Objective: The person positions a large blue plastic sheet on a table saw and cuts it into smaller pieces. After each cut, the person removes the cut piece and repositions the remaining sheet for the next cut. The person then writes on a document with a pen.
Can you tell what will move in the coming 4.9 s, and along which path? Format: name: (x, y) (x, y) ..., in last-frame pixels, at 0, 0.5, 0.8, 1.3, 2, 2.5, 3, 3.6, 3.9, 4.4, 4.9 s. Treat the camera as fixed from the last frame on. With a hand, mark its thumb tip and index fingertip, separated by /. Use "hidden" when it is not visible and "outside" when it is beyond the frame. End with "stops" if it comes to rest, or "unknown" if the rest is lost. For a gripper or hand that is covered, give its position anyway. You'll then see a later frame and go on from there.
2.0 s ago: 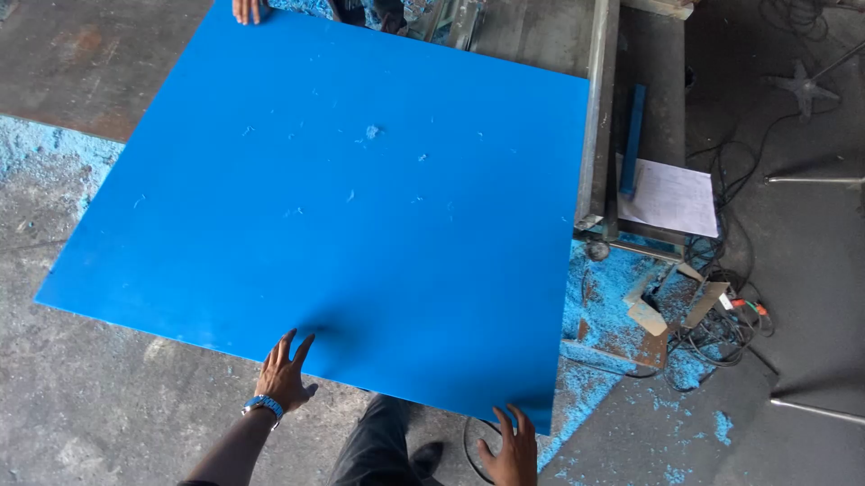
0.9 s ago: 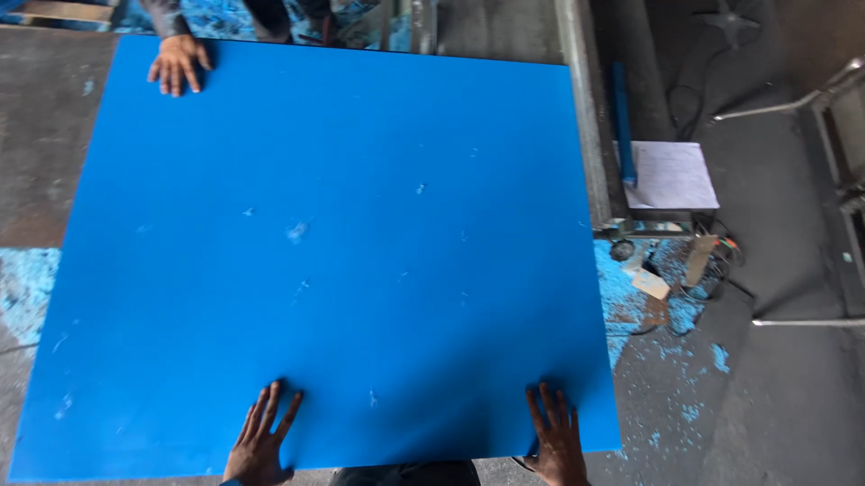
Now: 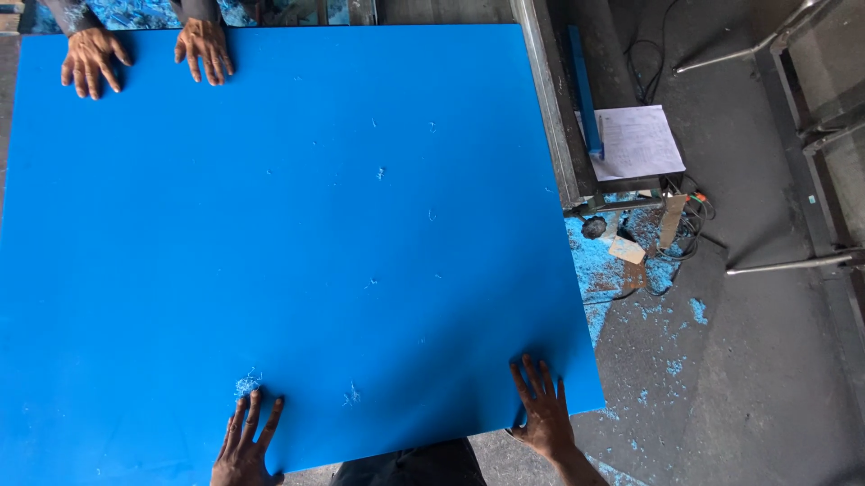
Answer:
large blue plastic sheet: (284, 236) (297, 229) (297, 224) (297, 214) (285, 196) (289, 194) (283, 180) (291, 178) (288, 176) (319, 172) (321, 162)
left hand: (281, 470)/(278, 403) (279, 452)/(279, 388) (274, 445)/(279, 381) (273, 433)/(276, 368) (285, 423)/(275, 354) (281, 414)/(274, 347) (283, 395)/(270, 325) (282, 388)/(270, 317) (285, 383)/(271, 312) (287, 362)/(272, 295) (281, 343)/(267, 272)
right hand: (508, 431)/(514, 368) (508, 420)/(514, 363) (507, 417)/(513, 357) (509, 403)/(508, 344) (507, 375)/(503, 318) (504, 368)/(502, 310) (500, 360)/(501, 301) (503, 353)/(500, 292) (498, 346)/(498, 287) (500, 324)/(496, 260) (495, 307)/(493, 241)

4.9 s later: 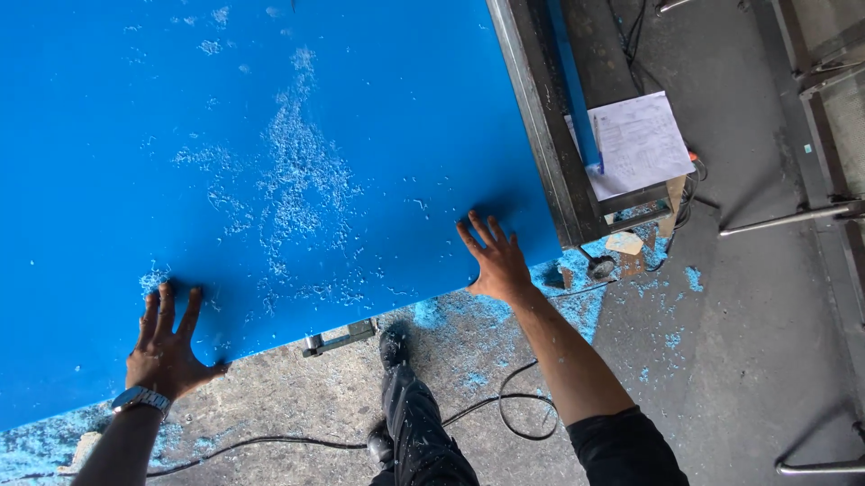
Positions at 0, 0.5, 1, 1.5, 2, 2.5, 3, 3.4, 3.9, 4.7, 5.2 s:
large blue plastic sheet: (236, 149) (195, 133) (191, 107) (194, 104) (198, 104) (188, 107) (209, 103) (186, 92) (201, 103) (202, 91) (206, 97)
left hand: (228, 364)/(194, 291) (212, 331)/(185, 253) (207, 312)/(185, 237) (210, 304)/(186, 229) (205, 289)/(182, 216) (205, 282)/(180, 207) (194, 284)/(159, 203) (197, 255)/(171, 181) (199, 252)/(174, 176) (193, 235)/(167, 159) (199, 222)/(175, 147)
right hand: (466, 294)/(458, 224) (459, 267)/(446, 206) (456, 257)/(444, 194) (448, 243)/(435, 184) (446, 236)/(436, 177) (444, 223)/(432, 167) (434, 212)/(419, 147) (439, 207)/(427, 144) (437, 198)/(427, 137) (434, 183)/(422, 120) (434, 175)/(424, 114)

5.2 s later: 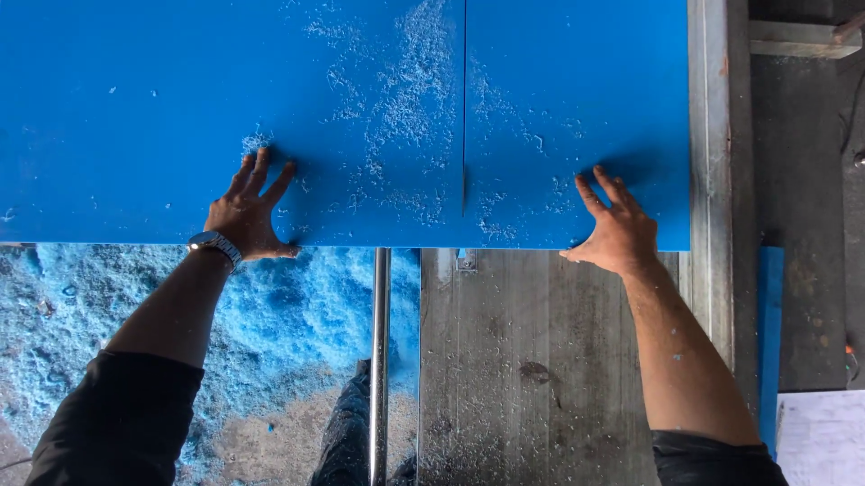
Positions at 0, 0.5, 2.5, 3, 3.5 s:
large blue plastic sheet: (338, 115) (296, 110) outside outside (331, 44)
left hand: (298, 250)/(291, 163) (296, 240)/(290, 153) (77, 139)/(86, 164) (64, 152)/(94, 177) (89, 243)/(97, 250)
right hand: (567, 257)/(577, 180) (565, 240)/(575, 163) (256, 310)/(264, 307) (271, 235)/(291, 238) (307, 307)/(316, 314)

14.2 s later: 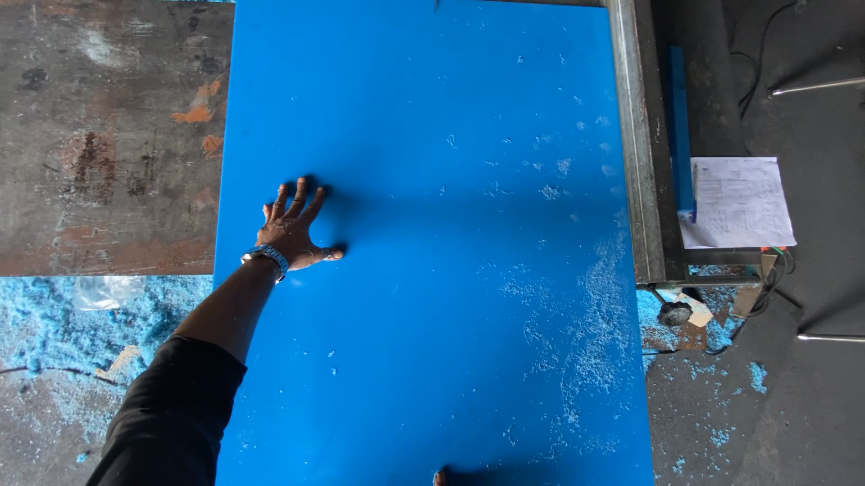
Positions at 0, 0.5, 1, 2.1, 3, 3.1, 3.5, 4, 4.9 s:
large blue plastic sheet: (426, 243) (425, 223) (428, 213) (411, 182) (434, 149) (433, 147) (429, 144) (426, 135) (414, 130)
left hand: (347, 253)/(322, 189) (347, 241)/(323, 177) (357, 367)/(325, 303) (336, 386)/(337, 328) (338, 354)/(343, 284) (337, 350)/(344, 280) (340, 339)/(344, 269) (340, 328)/(346, 259) (329, 294)/(334, 228)

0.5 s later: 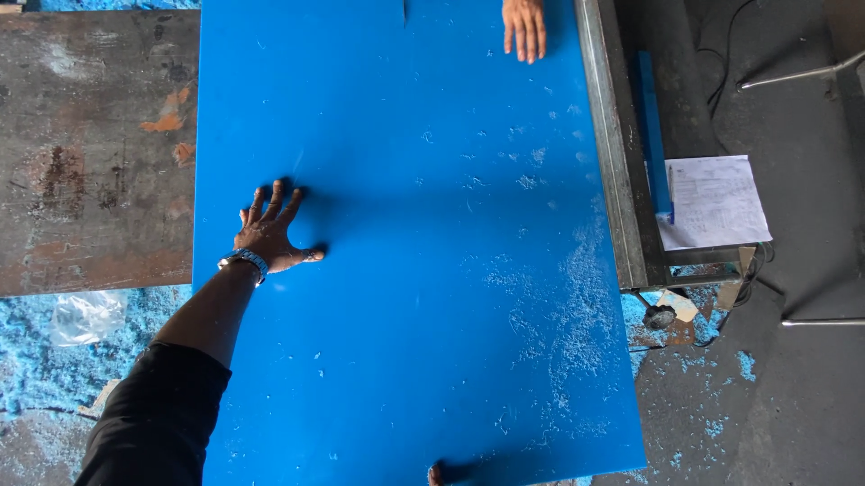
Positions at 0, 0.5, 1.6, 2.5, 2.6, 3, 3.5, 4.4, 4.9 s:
large blue plastic sheet: (406, 229) (410, 219) (390, 190) (411, 155) (410, 153) (406, 151) (402, 142) (390, 138) (405, 117)
left hand: (328, 252)/(300, 189) (343, 379)/(307, 316) (325, 400)/(322, 340) (324, 367)/(326, 296) (324, 363)/(327, 292) (325, 351)/(326, 281) (326, 340)/(328, 271) (312, 307)/(314, 239) (318, 289)/(322, 221)

